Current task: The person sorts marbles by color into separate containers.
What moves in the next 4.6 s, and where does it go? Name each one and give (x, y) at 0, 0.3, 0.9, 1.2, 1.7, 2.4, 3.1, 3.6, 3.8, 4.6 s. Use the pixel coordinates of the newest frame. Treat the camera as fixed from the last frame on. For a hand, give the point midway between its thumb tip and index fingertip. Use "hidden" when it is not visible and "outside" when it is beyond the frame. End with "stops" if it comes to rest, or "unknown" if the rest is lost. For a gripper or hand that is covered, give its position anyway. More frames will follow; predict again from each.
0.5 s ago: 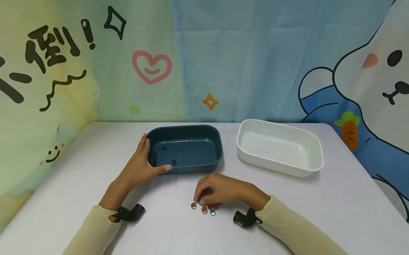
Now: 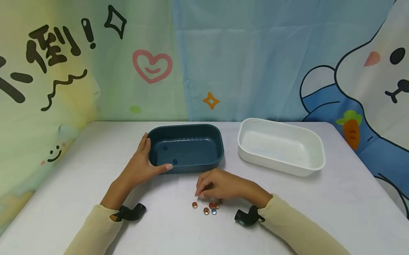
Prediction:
dark blue glass marble: (199, 196) (201, 181) (199, 154) (196, 144) (196, 134) (179, 149) stops
right hand: (204, 194) (205, 180) (204, 152) (202, 143) (202, 132) (202, 125) (204, 127) (206, 128) (207, 129) (206, 164)

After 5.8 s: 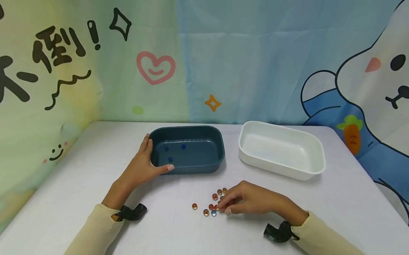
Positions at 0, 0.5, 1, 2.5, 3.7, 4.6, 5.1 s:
light blue glass marble: (213, 212) (213, 212) (213, 214) (212, 183) (209, 144) (203, 135) (202, 136)
right hand: (226, 208) (220, 207) (216, 212) (216, 181) (213, 144) (209, 134) (208, 135)

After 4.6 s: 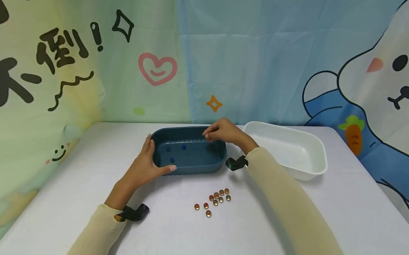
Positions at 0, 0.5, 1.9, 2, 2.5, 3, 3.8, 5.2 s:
white plastic tub: (284, 150) (284, 150) (284, 150) (284, 150) (284, 150) (284, 150) (282, 150) (275, 158)
light blue glass marble: (205, 136) (204, 137) hidden hidden (210, 150) stops
right hand: (211, 135) (210, 135) (215, 132) (221, 132) (251, 134) (291, 135) (313, 152) (304, 158)

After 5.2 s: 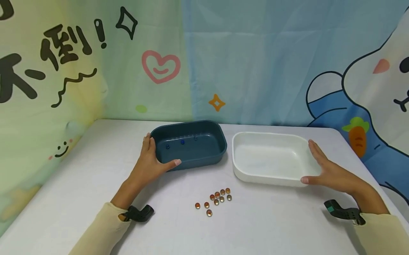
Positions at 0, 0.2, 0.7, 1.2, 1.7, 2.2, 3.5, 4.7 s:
amber glass marble: (197, 205) (197, 205) (197, 205) (197, 205) (197, 205) (198, 206) (208, 195) (242, 151)
left hand: (172, 147) (173, 147) (177, 151) (186, 173) (198, 196) (205, 205) (215, 194) (245, 153)

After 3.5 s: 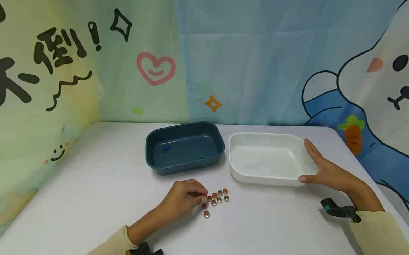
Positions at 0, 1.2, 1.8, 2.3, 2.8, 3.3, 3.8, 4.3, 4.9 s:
amber glass marble: (205, 196) (237, 152) (239, 148) (239, 139) (286, 154) stops
left hand: (212, 194) (242, 153) (242, 147) (243, 140) (243, 140) (243, 146) (240, 161) (228, 181) (220, 203)

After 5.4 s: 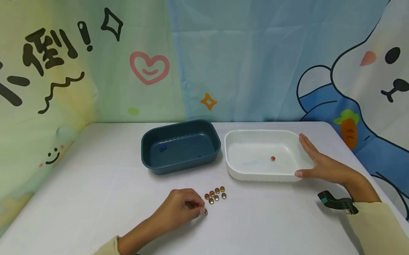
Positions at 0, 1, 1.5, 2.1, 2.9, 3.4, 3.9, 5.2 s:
amber glass marble: (205, 212) (212, 211) (218, 219) (219, 210) (235, 176) (234, 154) (231, 145) (257, 145)
left hand: (209, 207) (219, 210) (224, 219) (225, 208) (239, 175) (239, 153) (236, 145) (237, 136)

